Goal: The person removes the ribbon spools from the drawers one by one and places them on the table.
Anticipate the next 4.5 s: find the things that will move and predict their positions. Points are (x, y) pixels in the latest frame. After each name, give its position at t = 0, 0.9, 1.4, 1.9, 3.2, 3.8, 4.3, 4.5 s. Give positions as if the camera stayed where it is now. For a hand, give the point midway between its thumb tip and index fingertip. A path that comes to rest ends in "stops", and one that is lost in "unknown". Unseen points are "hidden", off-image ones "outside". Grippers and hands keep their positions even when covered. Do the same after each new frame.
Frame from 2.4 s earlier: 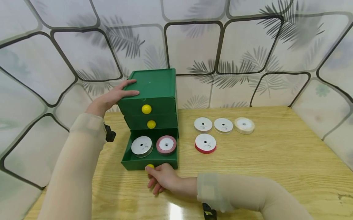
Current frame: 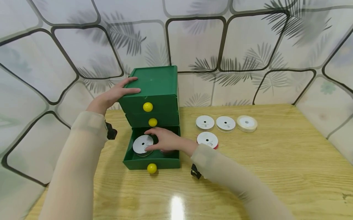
white spool of pale ribbon: (143, 145) (142, 145) (142, 145) (144, 144) (204, 139) (234, 135) (237, 138) (235, 140)
right hand: (145, 141) (143, 144) (143, 144) (145, 143) (205, 139) (235, 136) (238, 138) (235, 139)

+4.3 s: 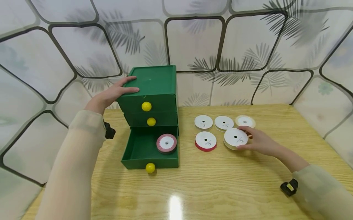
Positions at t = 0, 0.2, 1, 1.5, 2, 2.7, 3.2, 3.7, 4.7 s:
pink ribbon spool: (167, 143) (167, 143) (167, 143) (167, 143) (167, 143) (167, 143) (165, 143) (162, 143) (155, 145)
right hand: (236, 138) (234, 139) (232, 134) (215, 133) (182, 138) (161, 140) (159, 146) (156, 147) (153, 141)

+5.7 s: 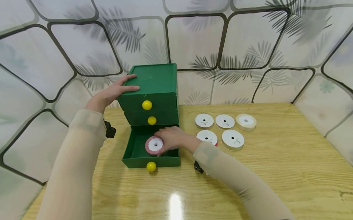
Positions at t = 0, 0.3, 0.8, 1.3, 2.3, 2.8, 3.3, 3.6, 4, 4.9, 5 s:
pink ribbon spool: (156, 145) (155, 145) (155, 142) (167, 134) (217, 127) (243, 128) (259, 130) (261, 136) (259, 140) stops
right hand: (155, 146) (156, 146) (155, 142) (166, 135) (216, 128) (242, 129) (258, 131) (260, 136) (258, 140) (252, 134) (247, 134)

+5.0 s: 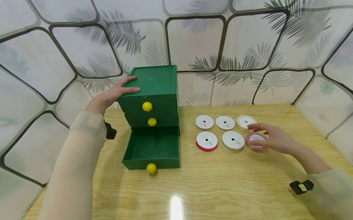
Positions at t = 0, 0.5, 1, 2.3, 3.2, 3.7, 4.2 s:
green drawer with yellow knob: (152, 155) (152, 155) (152, 155) (152, 155) (152, 154) (154, 144) (154, 136)
right hand: (247, 135) (213, 146) (188, 162) (150, 173) (148, 171) (150, 157) (152, 146)

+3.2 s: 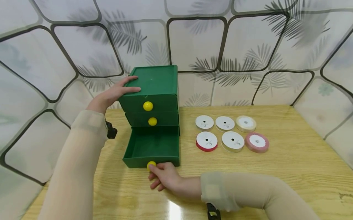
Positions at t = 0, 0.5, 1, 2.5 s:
green drawer with yellow knob: (153, 153) (154, 143) (155, 136) (156, 132)
right hand: (149, 170) (150, 156) (152, 145) (173, 140)

